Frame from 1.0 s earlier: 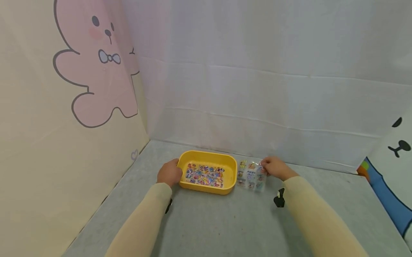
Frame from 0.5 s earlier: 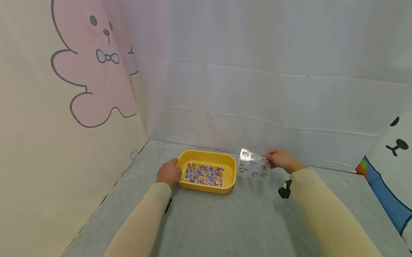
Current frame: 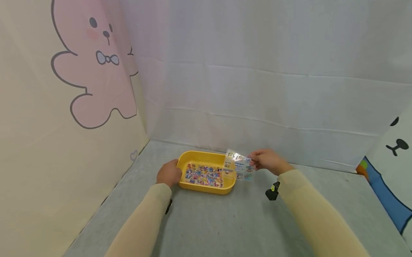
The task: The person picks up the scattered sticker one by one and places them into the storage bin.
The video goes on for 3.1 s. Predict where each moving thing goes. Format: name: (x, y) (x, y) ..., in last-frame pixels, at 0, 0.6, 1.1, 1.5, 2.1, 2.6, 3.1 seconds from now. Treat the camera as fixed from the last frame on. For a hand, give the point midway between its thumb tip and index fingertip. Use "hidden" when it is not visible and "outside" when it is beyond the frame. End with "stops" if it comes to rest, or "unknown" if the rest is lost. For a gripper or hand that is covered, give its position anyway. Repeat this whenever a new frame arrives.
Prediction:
clear cartoon sticker sheet: (239, 166) (225, 167) (216, 167) (211, 173) (212, 176) stops
right hand: (248, 158) (234, 157) (224, 156) (216, 162) (219, 167) (225, 165) (230, 165)

